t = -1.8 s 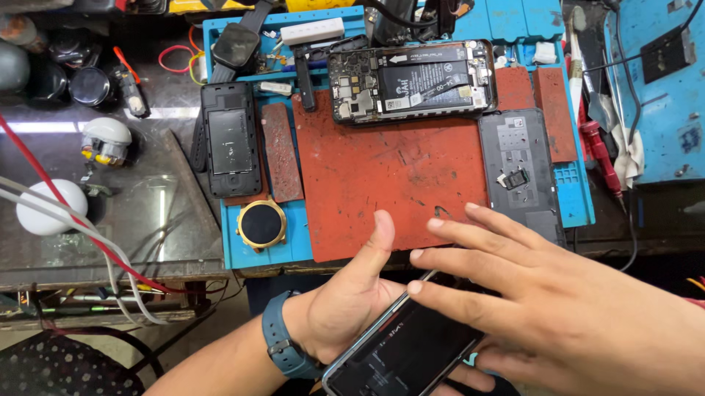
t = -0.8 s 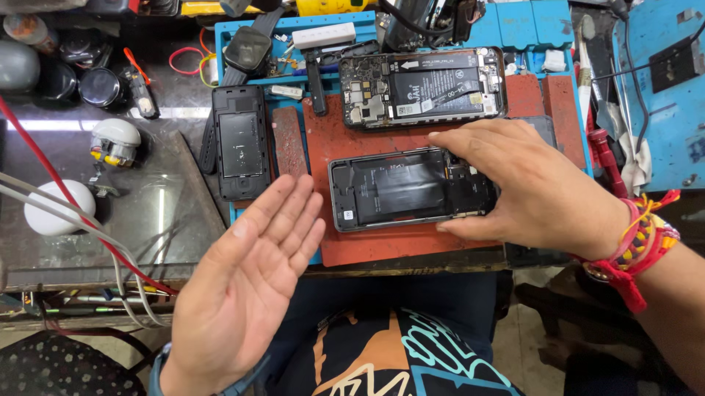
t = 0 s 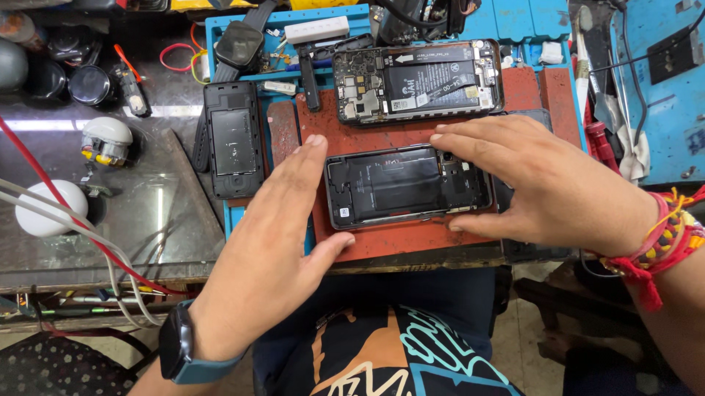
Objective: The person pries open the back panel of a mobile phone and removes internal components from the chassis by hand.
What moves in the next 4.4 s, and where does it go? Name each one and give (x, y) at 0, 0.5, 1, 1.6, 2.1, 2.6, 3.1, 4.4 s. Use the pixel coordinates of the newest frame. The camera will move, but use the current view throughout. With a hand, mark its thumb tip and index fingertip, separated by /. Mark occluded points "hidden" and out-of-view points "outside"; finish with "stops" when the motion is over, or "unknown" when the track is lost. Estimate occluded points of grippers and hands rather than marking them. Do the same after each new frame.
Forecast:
black phone mid-frame: (411, 186) (447, 168) (573, 135) (566, 133) stops
left hand: (349, 242)/(318, 139) (345, 249)/(305, 145) (355, 289)/(344, 231) (351, 303)/(346, 254) (343, 306)/(335, 260) (337, 307)/(330, 265) (340, 310)/(332, 268) (347, 306)/(342, 264)
right hand: (459, 230)/(434, 137) (501, 216)/(503, 120) (569, 186)/(624, 133) (453, 242)/(457, 233) (517, 195)/(547, 203) (512, 205)/(542, 206) (440, 255)/(436, 240) (557, 188)/(639, 93)

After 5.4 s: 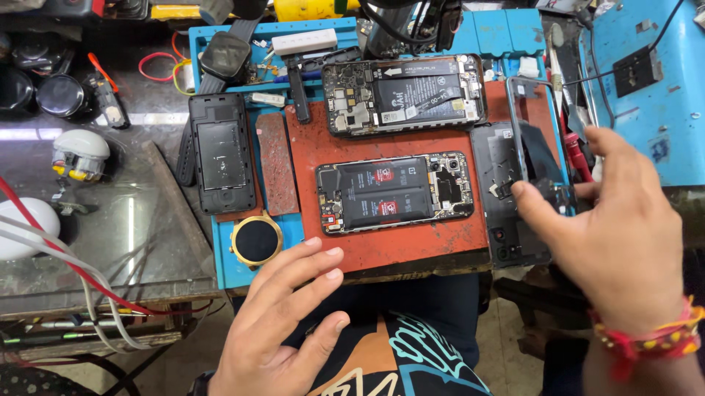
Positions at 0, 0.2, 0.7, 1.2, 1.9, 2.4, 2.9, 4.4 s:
opened phone with red-labelled dual battery: (394, 191) (394, 191) (394, 191) (394, 191) (394, 191) (394, 191) (404, 194) (408, 197)
black phone mid-frame: (539, 152) (532, 168) (519, 200) (522, 197) (540, 104) stops
grey phone back panel: (504, 194) (504, 194) (517, 203) (519, 200) (538, 110) hidden hidden hidden
left hand: (344, 318)/(336, 274) (357, 329)/(352, 287) outside/(478, 331) (453, 390)/(463, 326) (423, 375)/(448, 323) (375, 346)/(369, 268) (368, 322)/(314, 237) (361, 317)/(315, 237)
right hand: (523, 191)/(595, 132) (508, 203)/(579, 149) (500, 242)/(563, 188) (499, 245)/(572, 179) (510, 149)/(585, 85) (548, 263)/(554, 223) (530, 262)/(532, 205) (483, 261)/(458, 208)

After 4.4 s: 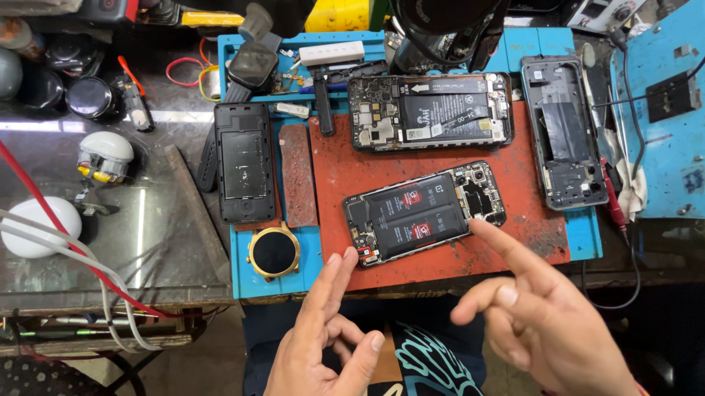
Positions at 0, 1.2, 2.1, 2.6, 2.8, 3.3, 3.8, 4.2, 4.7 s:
left hand: (372, 335)/(329, 249) (371, 337)/(331, 255) (370, 337)/(331, 253) (365, 345)/(345, 268) (362, 342)/(345, 274) (372, 339)/(362, 276) (375, 345)/(367, 274) (373, 345)/(367, 279) (363, 346)/(360, 292)
right hand: (502, 287)/(476, 228) (506, 264)/(479, 225) (462, 276)/(468, 218) (440, 258)/(405, 176) (442, 261)/(418, 177) (632, 243)/(679, 165) unknown

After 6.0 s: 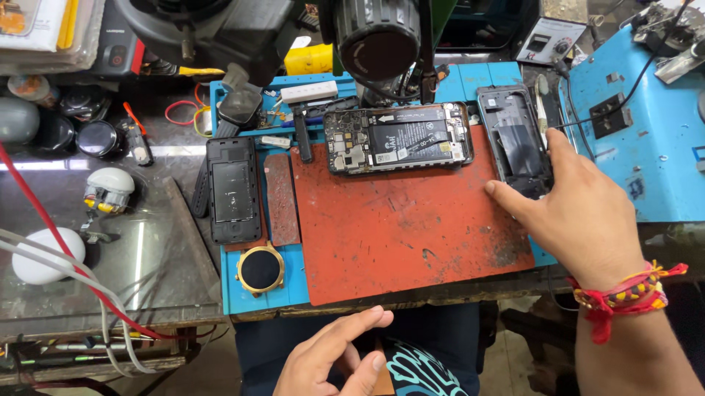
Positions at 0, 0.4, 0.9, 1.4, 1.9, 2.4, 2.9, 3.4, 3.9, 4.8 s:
opened phone with white-printed black battery: (399, 139) (399, 139) (399, 139) (391, 132) (395, 138) (400, 211) (403, 223) (403, 223) (398, 222) (397, 221)
left hand: (374, 357)/(375, 311) (368, 361)/(367, 315) (272, 306)/(261, 272) (332, 257)/(323, 206) (354, 189)/(353, 111) (359, 255)/(368, 185) (353, 271)/(363, 231) (339, 275)/(363, 238) stops
right hand: (493, 189)/(559, 132) (497, 190)/(557, 128) (463, 214)/(487, 155) (408, 172)/(405, 113) (407, 182)/(401, 112) (420, 250)/(408, 175) (418, 277)/(407, 245) (405, 275)/(393, 246) (399, 274)/(392, 246) (414, 264)/(392, 248)

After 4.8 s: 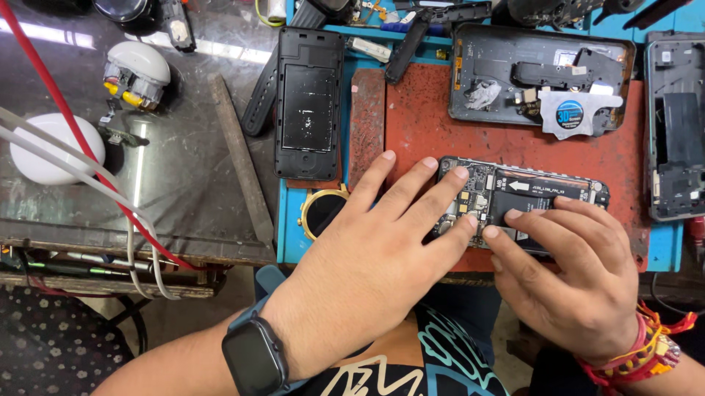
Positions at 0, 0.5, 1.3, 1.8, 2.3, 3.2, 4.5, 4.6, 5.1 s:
left hand: (434, 260)/(463, 218) (429, 258)/(460, 217) (431, 257)/(461, 216) (436, 258)/(464, 216) (447, 260)/(464, 217) (509, 266)/(500, 162) (501, 238)/(490, 157) (501, 233)/(494, 153) (497, 233)/(489, 158)
right hand: (502, 254)/(489, 233) (499, 250)/(488, 229) (497, 263)/(484, 230) (501, 260)/(488, 230) (549, 227)/(568, 189) (571, 225)/(579, 175) (521, 162)/(533, 156) (520, 162)/(531, 156) (508, 157)/(520, 149)

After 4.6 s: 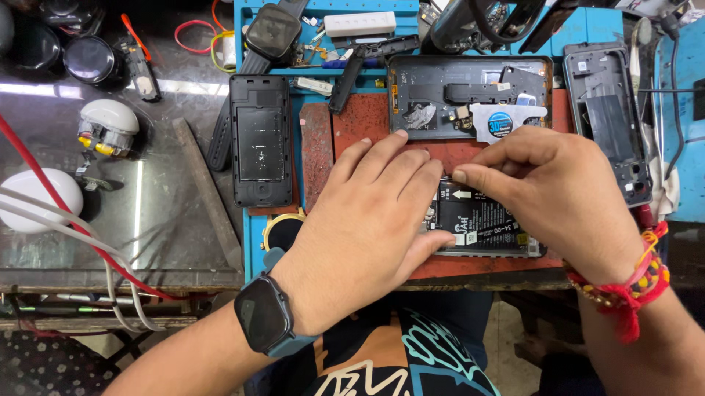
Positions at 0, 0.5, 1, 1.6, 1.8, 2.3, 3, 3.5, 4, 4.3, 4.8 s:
right hand: (464, 175)/(475, 167) (452, 172)/(465, 162) (451, 171)/(463, 156) (475, 167)/(486, 154) (466, 170)/(479, 154) (470, 168)/(485, 157) (469, 170)/(488, 157) (471, 168)/(491, 155) (462, 168)/(477, 159) (484, 171)/(496, 158) (497, 171)/(502, 155)

